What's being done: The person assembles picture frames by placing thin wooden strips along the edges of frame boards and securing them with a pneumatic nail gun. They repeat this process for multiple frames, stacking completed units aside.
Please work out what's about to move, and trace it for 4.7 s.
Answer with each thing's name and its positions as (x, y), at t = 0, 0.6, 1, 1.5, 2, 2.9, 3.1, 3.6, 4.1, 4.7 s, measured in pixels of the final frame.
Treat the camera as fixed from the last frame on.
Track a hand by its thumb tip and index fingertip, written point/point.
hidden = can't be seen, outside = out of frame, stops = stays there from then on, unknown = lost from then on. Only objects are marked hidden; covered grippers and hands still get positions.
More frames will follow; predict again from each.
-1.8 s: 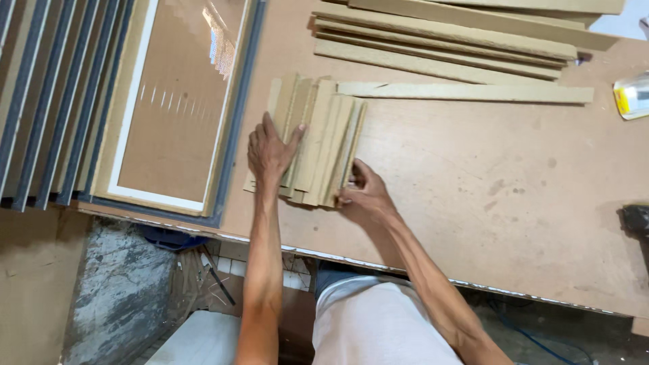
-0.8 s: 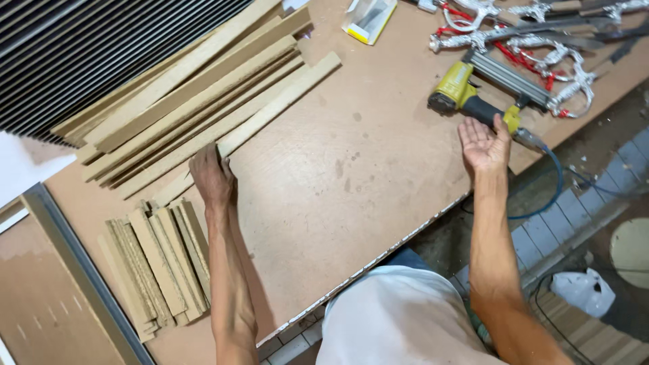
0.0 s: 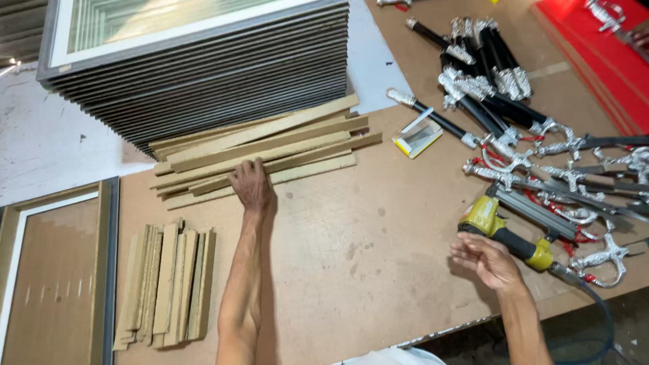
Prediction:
grey picture frame with white border: (198, 15) (207, 24) (207, 5) (277, 104) (357, 268) (344, 274) stops
yellow pneumatic nail gun: (510, 228) (510, 228) (510, 228) (510, 228) (510, 228) (517, 225) (536, 228) (554, 263) (549, 259) (543, 261)
long wooden strip: (266, 179) (266, 179) (266, 179) (266, 179) (266, 179) (266, 179) (266, 179) (264, 188) (262, 188) (297, 192)
left hand: (262, 167)/(259, 157) (241, 296)/(246, 306) (272, 253)/(274, 262) (165, 158)/(180, 141) (233, 337)/(225, 327) (254, 292)/(242, 288) (289, 231)/(282, 221) (294, 193)/(290, 177) (292, 184)/(291, 173) (315, 192)/(317, 180)
right hand: (470, 240)/(462, 234) outside outside (403, 178)/(396, 139) (497, 296)/(476, 264) (549, 223)/(530, 231) (557, 223)/(556, 223) (563, 273)/(573, 257) (561, 271)/(574, 264) (546, 270)/(560, 270)

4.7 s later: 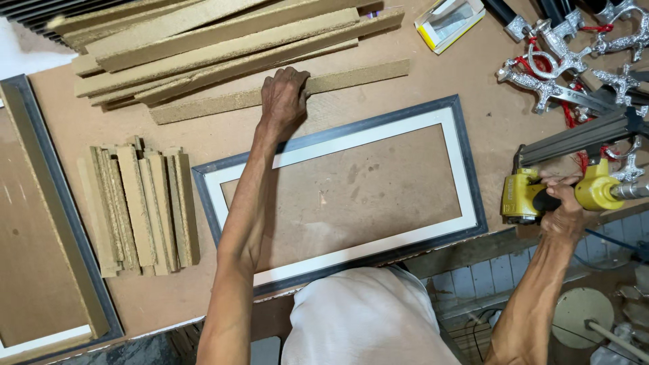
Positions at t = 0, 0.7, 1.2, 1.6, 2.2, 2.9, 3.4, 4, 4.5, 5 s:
yellow pneumatic nail gun: (560, 182) (530, 185) (526, 186) (539, 182) (538, 181) (523, 188) (524, 187) (509, 194) (511, 194) (550, 179)
long wooden strip: (282, 91) (292, 89) (299, 109) (294, 109) (288, 92) (320, 98) (327, 99) (339, 140) (334, 136) (326, 147)
left hand: (305, 91)/(306, 75) (315, 85)/(319, 78) (323, 100)/(328, 85) (324, 108)/(325, 91) (325, 95)/(315, 77) (342, 88)/(349, 81) (351, 97)/(350, 80) (354, 138)/(364, 126) (341, 132)/(354, 123) (340, 147)/(347, 135)
right hand: (552, 186)/(567, 187) (556, 177)/(568, 178) (559, 181)/(570, 182) (564, 185)/(612, 176) (568, 173)/(595, 164) (561, 173)/(577, 166) (565, 174)/(576, 170) (560, 173)/(564, 174) (556, 171)/(566, 171) (555, 187)/(592, 170)

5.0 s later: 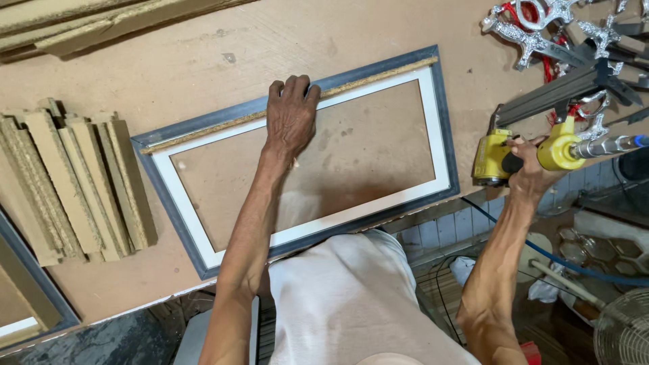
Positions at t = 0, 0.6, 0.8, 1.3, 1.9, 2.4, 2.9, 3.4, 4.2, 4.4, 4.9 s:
yellow pneumatic nail gun: (532, 140) (466, 120) (445, 115) (448, 114) (381, 134) (385, 129) (324, 147) (292, 148) (367, 139) (364, 124) (328, 126)
long wooden strip: (292, 105) (289, 108) (289, 109) (285, 113) (291, 107) (296, 105) (300, 95) (313, 92) (335, 71) (329, 63) (305, 74)
left hand: (308, 105)/(316, 90) (316, 100)/(328, 85) (318, 101)/(330, 84) (323, 101)/(333, 88) (297, 111)/(304, 95) (298, 107)/(307, 95) (222, 120)/(231, 110) (230, 119)/(238, 114) (262, 99)/(266, 88) (252, 96)/(258, 81) (206, 104)/(219, 95)
right hand: (524, 144)/(559, 126) (468, 137)/(475, 134) (442, 130)/(449, 130) (450, 131)/(456, 127) (381, 152)/(387, 147) (390, 148)/(391, 139) (326, 166)/(329, 159) (296, 167)/(299, 159) (369, 150)/(374, 141) (369, 131)/(373, 124) (327, 138)/(334, 130)

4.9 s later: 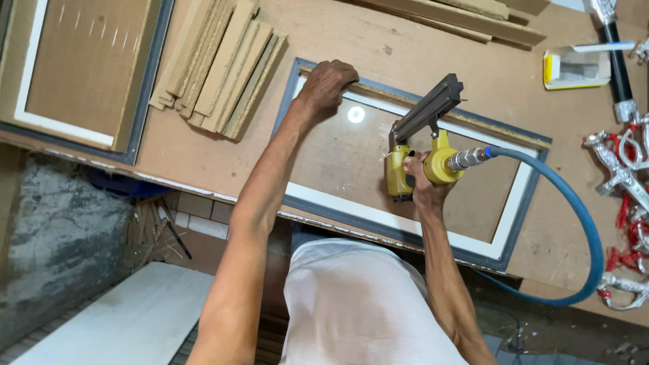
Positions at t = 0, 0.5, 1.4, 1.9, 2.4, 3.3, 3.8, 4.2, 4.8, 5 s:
yellow pneumatic nail gun: (422, 150) (408, 146) (389, 150) (394, 186) (404, 189) (370, 127) (371, 121) (373, 129) stops
long wooden strip: (424, 106) (434, 119) (437, 131) (427, 133) (419, 119) (418, 100) stops
short wooden strip: (261, 89) (261, 89) (261, 89) (261, 89) (261, 89) (257, 126) (259, 135) (259, 139) (287, 125) (288, 125)
left hand: (340, 84)/(353, 84) (334, 89)/(349, 89) (353, 112)/(361, 108) (337, 120)/(348, 112) (325, 122)/(334, 103) (258, 132)/(261, 135) (267, 142)/(250, 133) (266, 151)/(254, 140) (296, 139)/(289, 127) (296, 137)/(290, 125)
right hand: (414, 159)/(424, 155) (403, 157)/(409, 152) (384, 167)/(392, 161) (373, 203)/(383, 205) (388, 206)/(398, 205) (370, 142)/(375, 135) (373, 135)/(375, 131) (375, 145)/(377, 139) (373, 148)/(376, 145) (373, 148)/(378, 146)

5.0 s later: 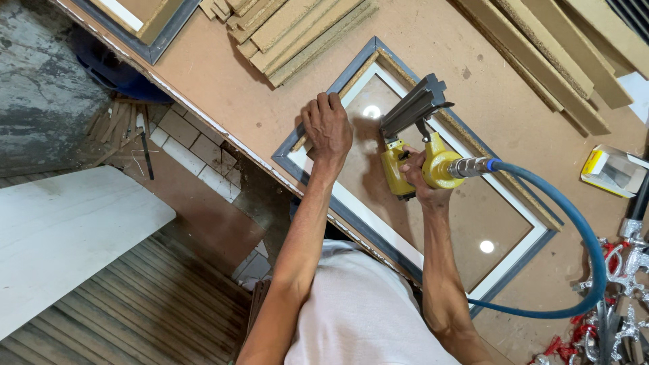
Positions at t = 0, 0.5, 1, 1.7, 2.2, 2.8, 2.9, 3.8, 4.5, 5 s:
grey picture frame with white border: (416, 177) (416, 177) (416, 177) (416, 177) (416, 177) (416, 177) (416, 177) (418, 192) (435, 78) (531, 240)
yellow pneumatic nail gun: (418, 147) (428, 117) (419, 92) (415, 110) (384, 132) (386, 135) (387, 135) (536, 341) (515, 335) (525, 337)
long wooden strip: (469, 140) (469, 140) (469, 140) (469, 140) (469, 140) (469, 140) (469, 140) (468, 147) (533, 71) (474, 284)
short wooden strip: (336, 101) (338, 105) (338, 106) (340, 106) (334, 112) (336, 111) (336, 111) (338, 98) (387, 60) (560, 242)
left hand: (334, 116)/(334, 101) (333, 118)/(337, 100) (338, 120)/(337, 100) (341, 119)/(341, 100) (313, 140)/(316, 124) (314, 145)/(316, 128) (313, 144)/(315, 127) (300, 126)/(298, 112) (382, 16)/outside (561, 220)/(570, 245)
right hand: (408, 164)/(414, 164) (427, 140)/(431, 142) (422, 117)/(428, 119) (422, 135)/(424, 135) (388, 155)/(391, 152) (389, 157)/(395, 158) (391, 157)/(394, 158) (537, 354)/(538, 357) (507, 333)/(511, 332) (516, 329)/(535, 328)

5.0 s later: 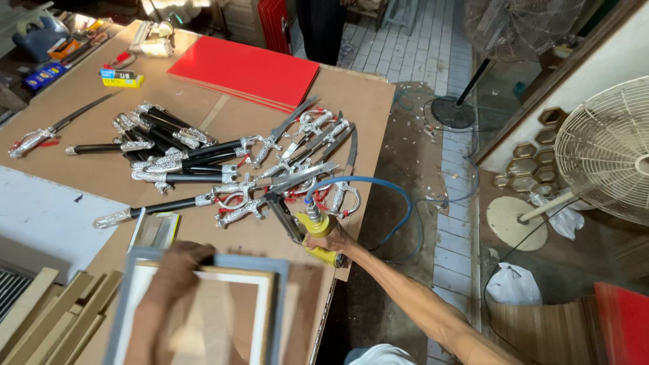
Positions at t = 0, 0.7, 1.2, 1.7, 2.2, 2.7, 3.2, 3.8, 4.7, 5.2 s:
grey picture frame with white border: (198, 319) outside outside stops
yellow pneumatic nail gun: (312, 231) (325, 217) (326, 215) (333, 215) (331, 217) (330, 218) (329, 219) (262, 263) (251, 275) (223, 334)
long wooden strip: (269, 324) outside outside stops
long wooden strip: (81, 324) (81, 324) outside outside outside outside outside outside outside outside
short wooden strip: (208, 268) (268, 283) (257, 279) stops
left hand: (196, 261)/(214, 247) outside outside outside outside outside/(172, 359) outside outside outside outside
right hand: (308, 242)/(302, 225) (322, 217)/(319, 216) (322, 213)/(325, 203) (334, 214)/(338, 210) (325, 210)/(327, 197) unknown

